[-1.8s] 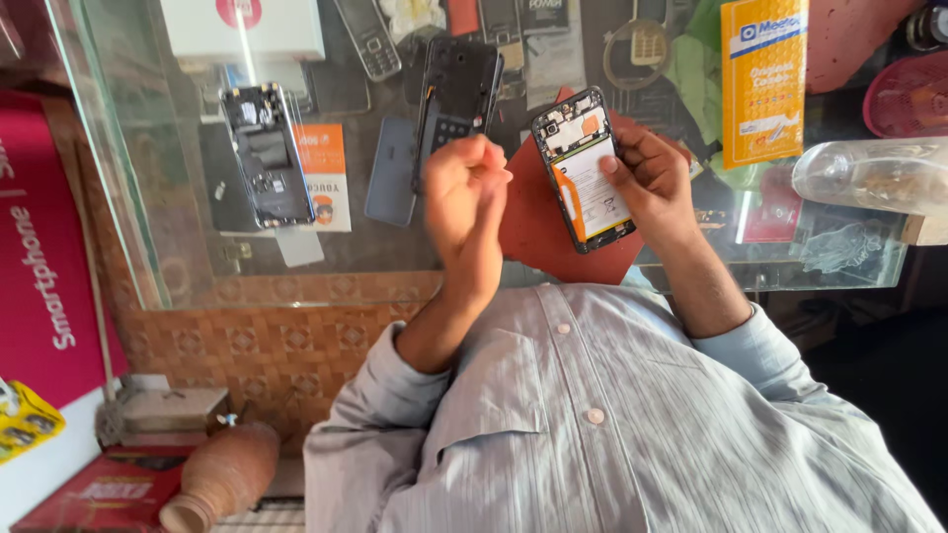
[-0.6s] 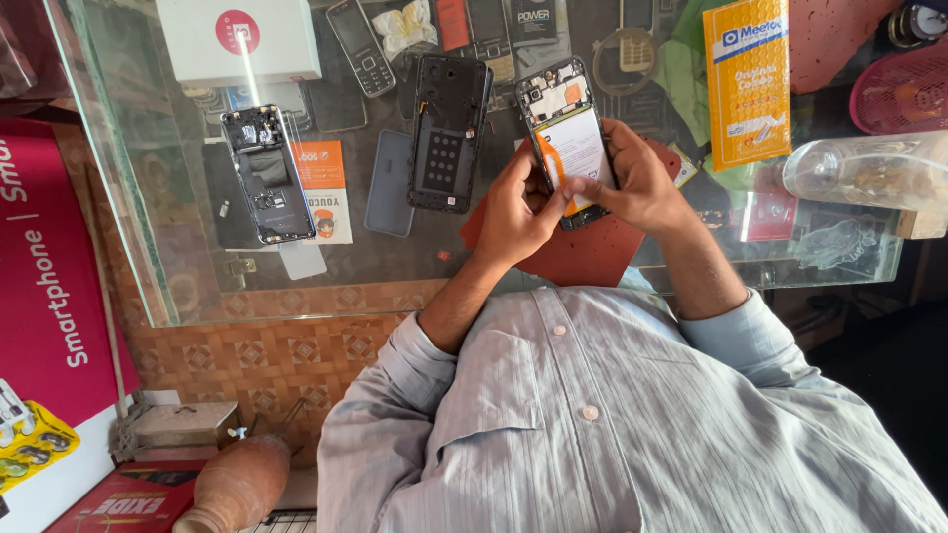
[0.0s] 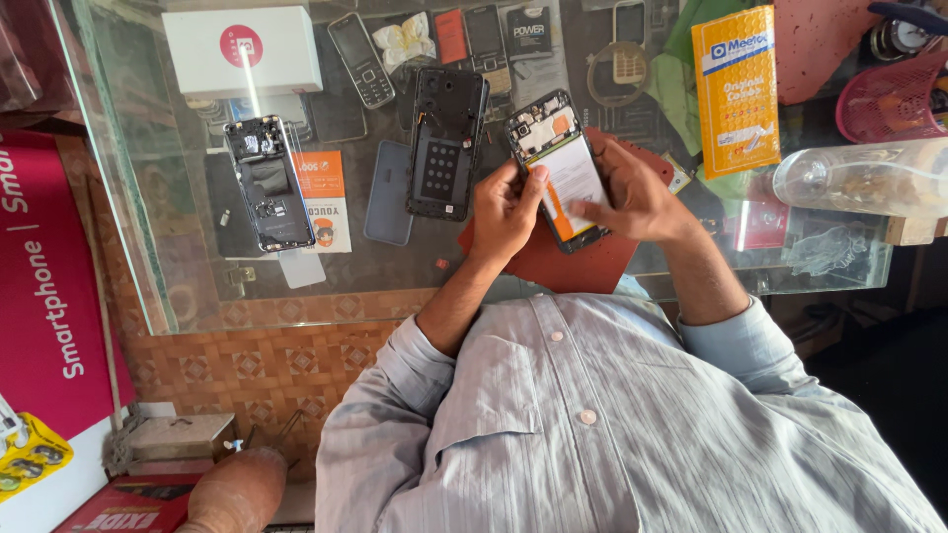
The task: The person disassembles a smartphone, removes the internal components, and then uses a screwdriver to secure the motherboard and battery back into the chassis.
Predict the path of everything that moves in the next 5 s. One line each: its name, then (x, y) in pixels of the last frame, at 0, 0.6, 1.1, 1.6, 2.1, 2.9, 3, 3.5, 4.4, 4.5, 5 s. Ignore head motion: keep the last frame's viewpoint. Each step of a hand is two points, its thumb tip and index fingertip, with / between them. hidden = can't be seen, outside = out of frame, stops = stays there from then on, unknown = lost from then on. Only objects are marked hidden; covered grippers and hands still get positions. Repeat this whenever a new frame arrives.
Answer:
opened smartphone with white battery: (561, 170) (568, 184) (569, 186) (573, 169) (559, 197) (552, 204) stops
left hand: (544, 171)/(547, 177) (557, 183)/(557, 182) (558, 186)/(557, 186) (539, 171)/(555, 150) (558, 156)/(559, 149) (560, 159)/(554, 155) (559, 161)/(556, 159) stops
right hand: (573, 211)/(570, 158) (589, 148)/(587, 144) (585, 148)/(588, 149) (566, 215)/(581, 145) (590, 201)/(580, 188) (586, 201)/(588, 204) stops

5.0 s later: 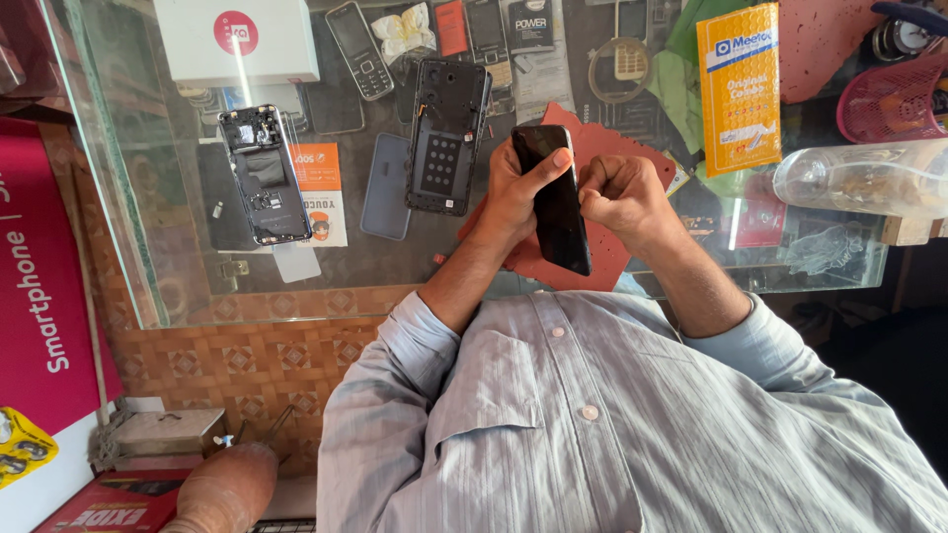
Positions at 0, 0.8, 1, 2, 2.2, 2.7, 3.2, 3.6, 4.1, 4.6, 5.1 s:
opened smartphone with white battery: (554, 200) (555, 199) (555, 199) (552, 199) (552, 199) (551, 199) (551, 197) (552, 197) (552, 198) (557, 192) (584, 165)
left hand: (565, 153)/(560, 157) (566, 153)/(560, 152) (567, 153)/(561, 151) (560, 154)/(557, 147) (560, 154)/(559, 152) (561, 153)/(561, 150) (561, 151)/(560, 153) (561, 151)/(560, 151) (560, 149)/(560, 153) (555, 148)/(556, 150) (509, 138)/(493, 102)
right hand: (582, 199)/(590, 202) (582, 198)/(594, 201) (582, 197)/(594, 199) (580, 197)/(589, 200) (578, 198)/(590, 201) (578, 196)/(589, 201) (580, 196)/(590, 199) (579, 195)/(590, 200) (577, 194)/(588, 198) (588, 182)/(590, 188) (627, 206)/(613, 172)

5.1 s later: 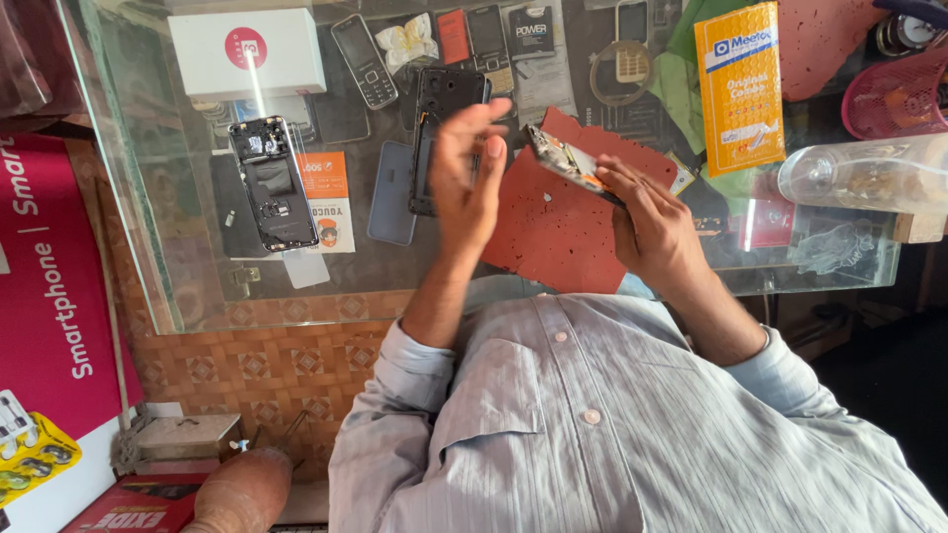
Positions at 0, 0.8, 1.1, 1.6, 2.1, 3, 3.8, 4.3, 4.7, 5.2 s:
opened smartphone with white battery: (578, 166) (572, 181) (577, 177) (577, 177) (577, 177) (571, 178) stops
black plastic phone midframe: (446, 118) (436, 137) (444, 154) (542, 219) (556, 235) (561, 239) (568, 231) (565, 227) (566, 224) (569, 217)
left hand: (501, 143)/(486, 107) (463, 138)/(397, 104) (455, 157)/(388, 115) (511, 243)/(471, 180) (491, 246)/(510, 224) (496, 239)/(511, 205) (502, 228)/(518, 208) (501, 234)/(529, 198) (498, 237)/(534, 200) (503, 234)/(540, 190)
right hand: (623, 206)/(607, 173) (580, 228)/(569, 188) (557, 259)/(559, 210) (593, 254)/(589, 244) (568, 242)/(565, 221) (549, 210)/(558, 203) (552, 195)/(551, 195) (548, 185)/(556, 179) stops

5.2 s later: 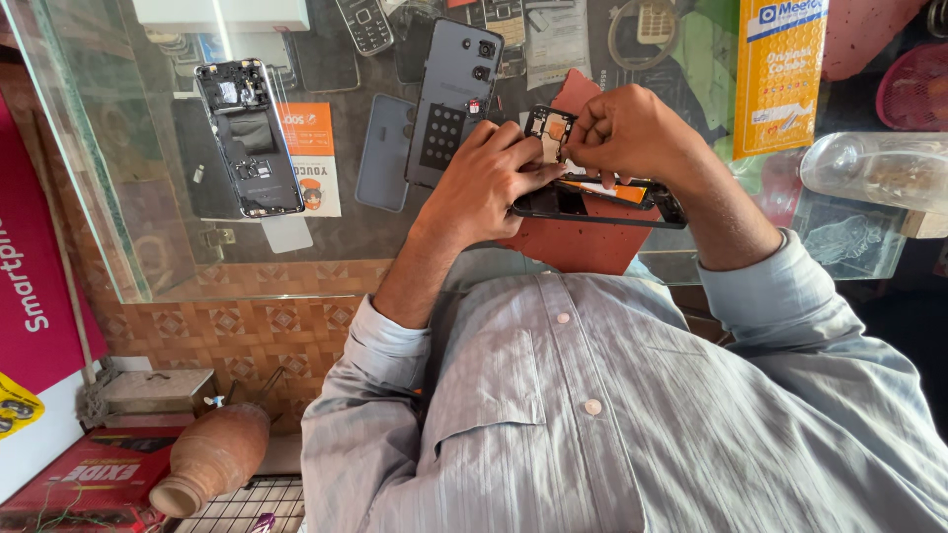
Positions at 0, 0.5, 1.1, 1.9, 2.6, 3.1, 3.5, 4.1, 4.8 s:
opened smartphone with white battery: (591, 160) (591, 162) (593, 164) (595, 161) (595, 159) (594, 160) (595, 160) (610, 163) (609, 161)
black plastic phone midframe: (595, 203) (594, 206) (596, 206) (598, 205) (594, 214) (595, 211) (592, 210) (607, 161) (605, 160)
left hand: (514, 214)/(560, 169) (514, 209)/(556, 171) (513, 206)/(559, 174) (516, 203)/(561, 173) (520, 214)/(568, 172) (516, 217)/(565, 175) (515, 209)/(563, 176) (551, 175)/(549, 96) (540, 191)/(531, 100)
right hand: (570, 156)/(578, 154) (567, 156)/(581, 156) (568, 155)/(585, 155) (580, 154)/(587, 153) (571, 153)/(588, 151) (566, 153)/(590, 154) (563, 156)/(591, 156) (693, 167)/(695, 121) (634, 217)/(666, 136)

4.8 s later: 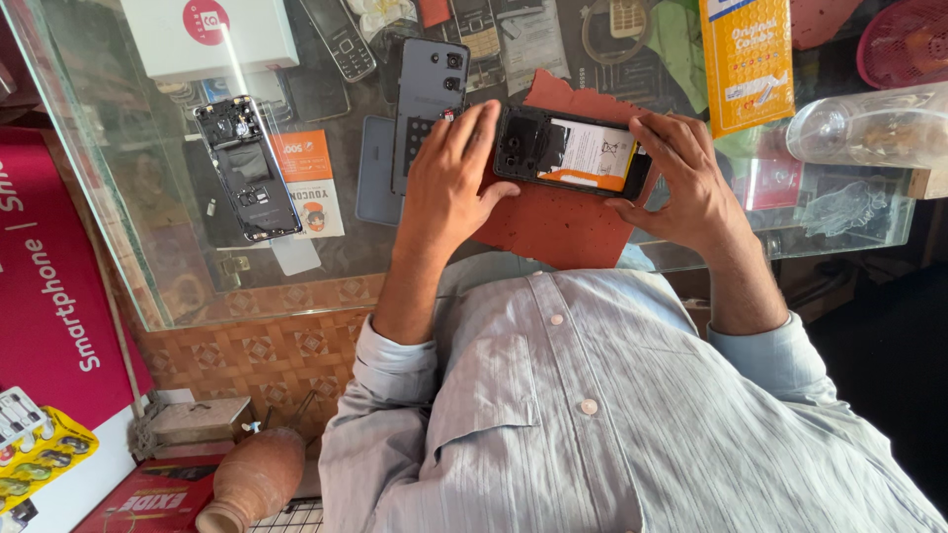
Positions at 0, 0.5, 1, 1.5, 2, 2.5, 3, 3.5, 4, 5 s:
opened smartphone with white battery: (578, 152) (577, 153) (578, 153) (575, 156) (578, 156) (577, 152) (583, 174) (585, 169) (618, 165) (585, 176)
black plastic phone midframe: (575, 152) (574, 153) (575, 153) (572, 156) (577, 156) (574, 152) (583, 180) (585, 171) (618, 166) (582, 179)
left hand: (516, 190)/(491, 104) (512, 183)/(516, 118) (510, 185)/(512, 119) (523, 187)/(508, 126) (528, 188)/(511, 128) (537, 187)/(532, 122) (550, 195)/(552, 165) (552, 181)/(554, 158) (593, 179)/(592, 159) (529, 213)/(535, 201)
right hand: (614, 205)/(632, 121) (614, 206)/(634, 124) (614, 204)/(630, 123) (617, 215)/(636, 131) (617, 217)/(640, 132) (604, 210)/(641, 125) (627, 190)/(619, 164) (619, 171)/(627, 162) (646, 167)/(656, 151) (640, 170)/(644, 173)

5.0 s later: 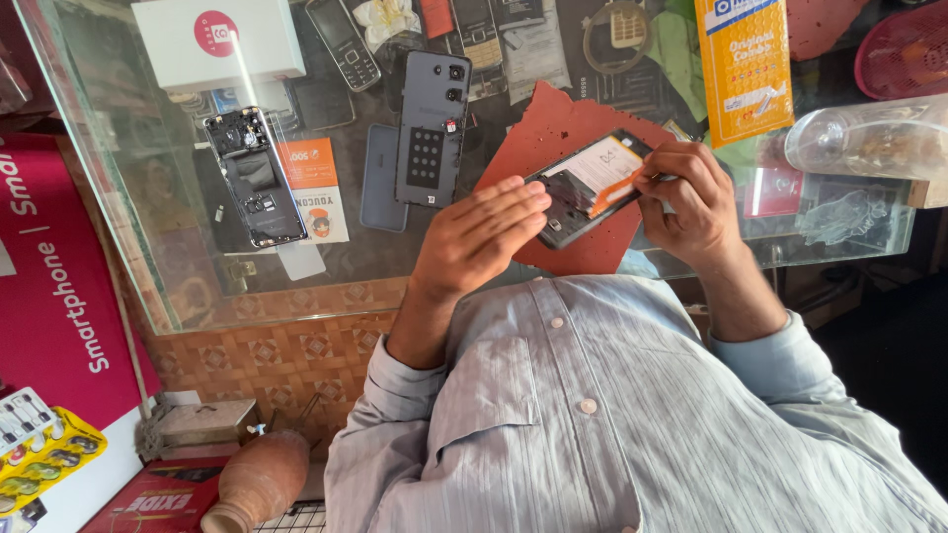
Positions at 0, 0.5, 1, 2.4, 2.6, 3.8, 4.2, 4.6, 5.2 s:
opened smartphone with white battery: (590, 188) (567, 208) (611, 204) (614, 182) (615, 192) (589, 150) (587, 156) (576, 125) (575, 108)
black plastic phone midframe: (587, 191) (567, 216) (607, 209) (605, 185) (612, 191) (593, 144) (590, 149) (579, 115) (579, 96)
red work mat: (563, 148) (563, 148) (563, 148) (563, 148) (563, 148) (563, 148) (608, 200) (626, 155) (626, 155)
blue-grey phone back cover with camera holes: (432, 129) (432, 129) (432, 129) (432, 129) (432, 129) (432, 129) (444, 138) (440, 146) (440, 146)
yellow Meetoo package: (744, 62) (744, 62) (744, 62) (744, 62) (744, 62) (744, 62) (744, 62) (744, 62) (741, 42)
left hand: (534, 224)/(539, 213) (529, 228)/(529, 214) (573, 215)/(587, 169) (572, 204)/(589, 183) (563, 215)/(584, 190) (579, 205)/(569, 162) (551, 267)/(544, 173) (569, 236)/(546, 159) (582, 226)/(548, 147)
right hand: (645, 182)/(649, 185) (599, 202)/(596, 189) (628, 209)/(647, 204) (622, 210)/(628, 187) (621, 235)/(627, 205) unknown

